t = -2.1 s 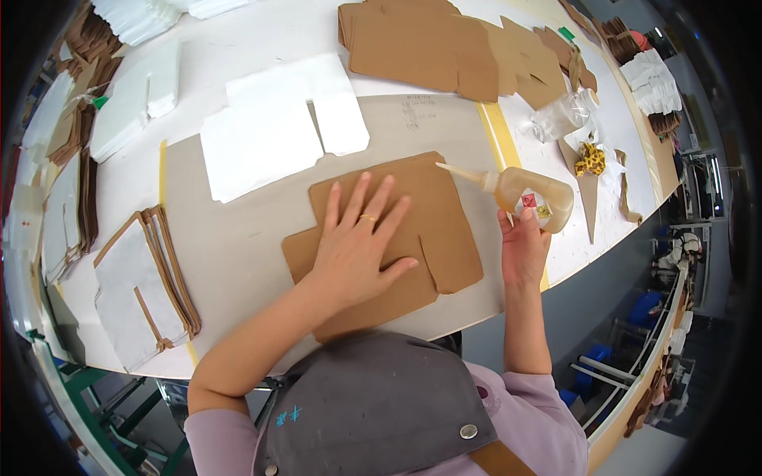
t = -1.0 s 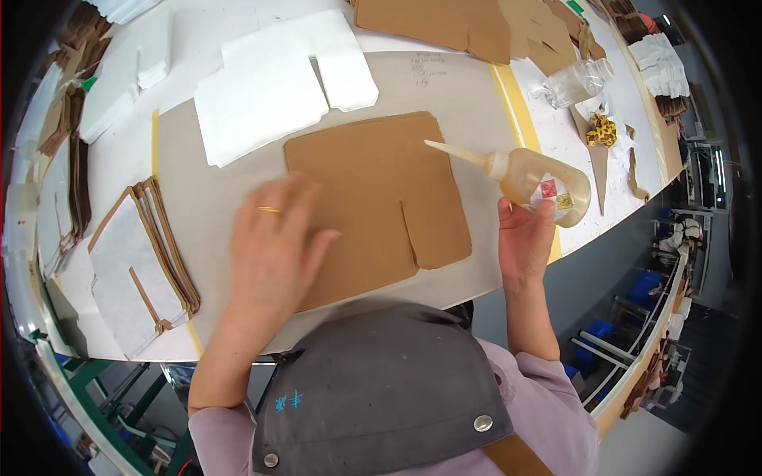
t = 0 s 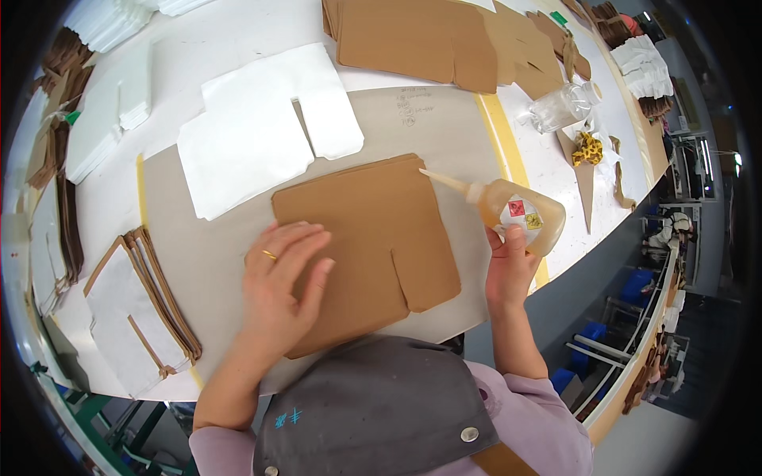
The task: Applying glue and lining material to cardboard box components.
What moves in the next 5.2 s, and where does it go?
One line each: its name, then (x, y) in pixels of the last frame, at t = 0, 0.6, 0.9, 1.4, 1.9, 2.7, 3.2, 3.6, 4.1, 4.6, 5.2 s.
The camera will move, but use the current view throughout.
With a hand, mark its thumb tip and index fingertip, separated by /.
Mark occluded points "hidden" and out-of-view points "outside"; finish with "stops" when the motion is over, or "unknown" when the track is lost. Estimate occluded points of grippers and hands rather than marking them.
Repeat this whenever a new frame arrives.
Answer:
glue squeeze bottle: (518, 214) (516, 204) (517, 203) (526, 215) (512, 209) (445, 207) (419, 204) (388, 220) (380, 256) (526, 123) (511, 157)
brown slotted panel: (355, 253) (356, 244) (368, 211) (353, 250) stops
left hand: (327, 266)/(327, 239) (415, 296)/(413, 288) (331, 208)/(339, 208) (370, 285)/(375, 239) (264, 245)/(270, 231) (228, 239)/(235, 223) (219, 230)/(221, 221) (211, 221)/(212, 212) (207, 213)/(212, 202) (216, 215)/(220, 205) (213, 214)/(220, 202)
right hand: (509, 225)/(523, 202) (534, 210)/(515, 191) (537, 211)/(515, 190) (528, 228)/(527, 203) (504, 220)/(517, 197) (428, 227)/(451, 190) (409, 235)/(426, 181) (378, 256)/(395, 196) (382, 294)/(372, 225) (534, 127)/(517, 106) (512, 163)/(506, 136)

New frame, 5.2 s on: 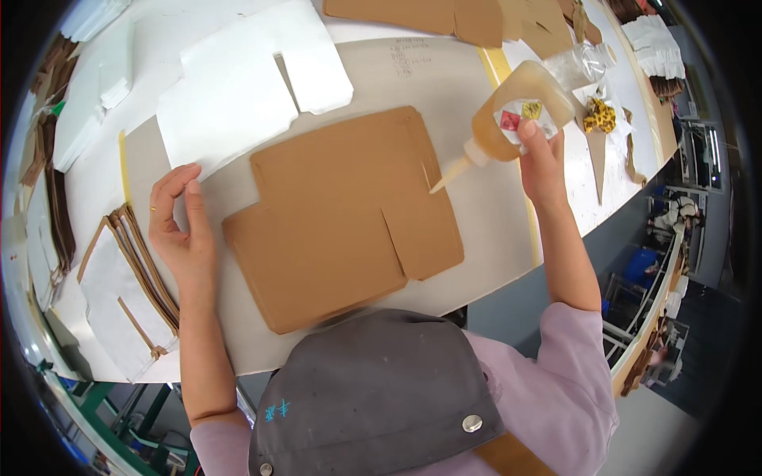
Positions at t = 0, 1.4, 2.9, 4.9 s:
glue squeeze bottle: (519, 114) (524, 188) (542, 146) hidden
white lining sheet: (252, 86) (252, 86) (252, 86) (240, 51)
left hand: (191, 185)/(198, 171) (194, 186)/(201, 175) outside (178, 27)/(180, 47)
right hand: (520, 119)/(512, 92) (516, 206)/(527, 163) (534, 172)/(549, 131) outside

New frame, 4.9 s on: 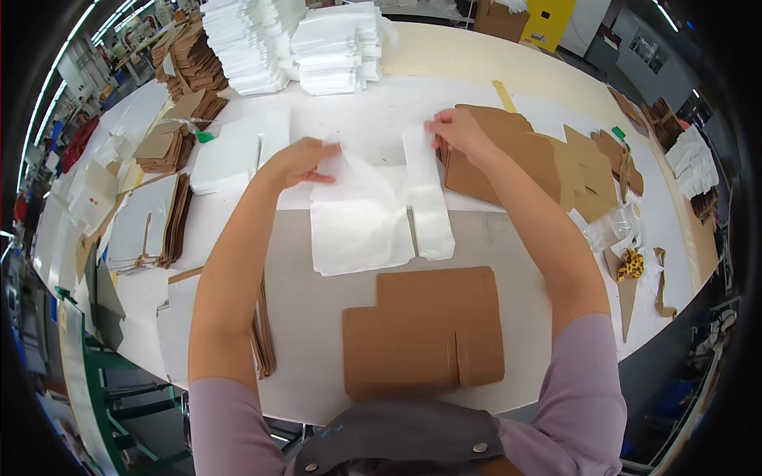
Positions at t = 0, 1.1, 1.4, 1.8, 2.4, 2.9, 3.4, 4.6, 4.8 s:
white lining sheet: (379, 184) (389, 214) (386, 216) (389, 213) (391, 212) (418, 298) (419, 307) stops
left hand: (342, 145)/(334, 158) (342, 236)/(321, 212) (342, 236)/(318, 214) (340, 232)/(323, 220) (338, 229)/(321, 227) (348, 314)/(362, 302) (359, 325)/(368, 313) (358, 335)/(361, 317) (359, 334)/(361, 315)
right hand: (425, 127)/(431, 135) (445, 227)/(457, 206) (443, 218)/(450, 207) (447, 215)/(458, 201) (442, 214)/(452, 207) (494, 292)/(488, 263) (493, 311)/(487, 290) (488, 313)/(478, 288) (488, 314)/(482, 288)

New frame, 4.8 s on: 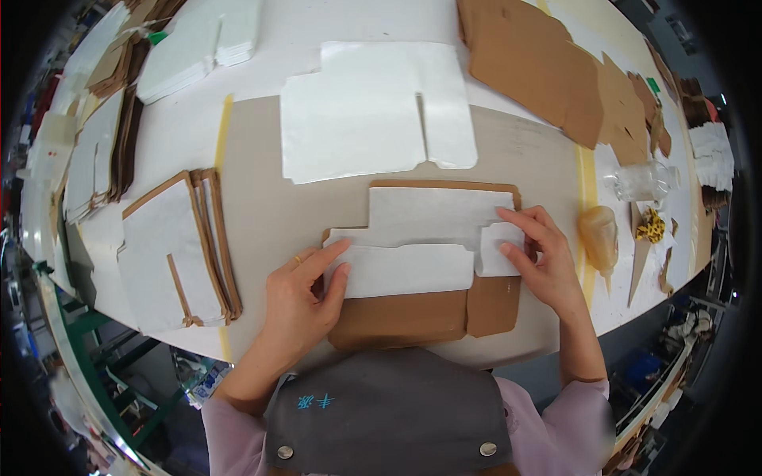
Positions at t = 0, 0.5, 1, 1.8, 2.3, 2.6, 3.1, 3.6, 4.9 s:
white lining sheet: (423, 243) (417, 241) (429, 241) (426, 241) (442, 258) (435, 266) (438, 266) (436, 272) (422, 261)
left hand: (341, 267)/(344, 242) (339, 272)/(341, 244) (401, 242)/(407, 206) (409, 239)/(394, 205) (459, 222)/(494, 208) (467, 234)/(498, 219) (470, 240)/(499, 218) (473, 252)/(502, 218) (388, 317)/(388, 270)
right hand: (503, 250)/(500, 216) (507, 250)/(504, 213) (498, 247)/(496, 218) (501, 244)/(498, 218) (518, 311)/(517, 307) (500, 324)/(500, 320) (495, 331)/(495, 325) (496, 330)/(491, 321) (441, 331)/(433, 266)

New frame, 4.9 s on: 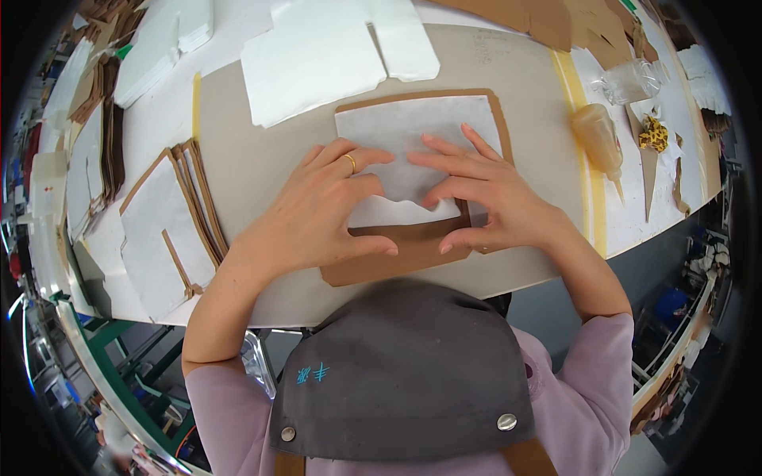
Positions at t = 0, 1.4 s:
left hand: (381, 245)/(372, 193) (374, 135)/(373, 98)
right hand: (442, 253)/(419, 182) (488, 122)/(488, 89)

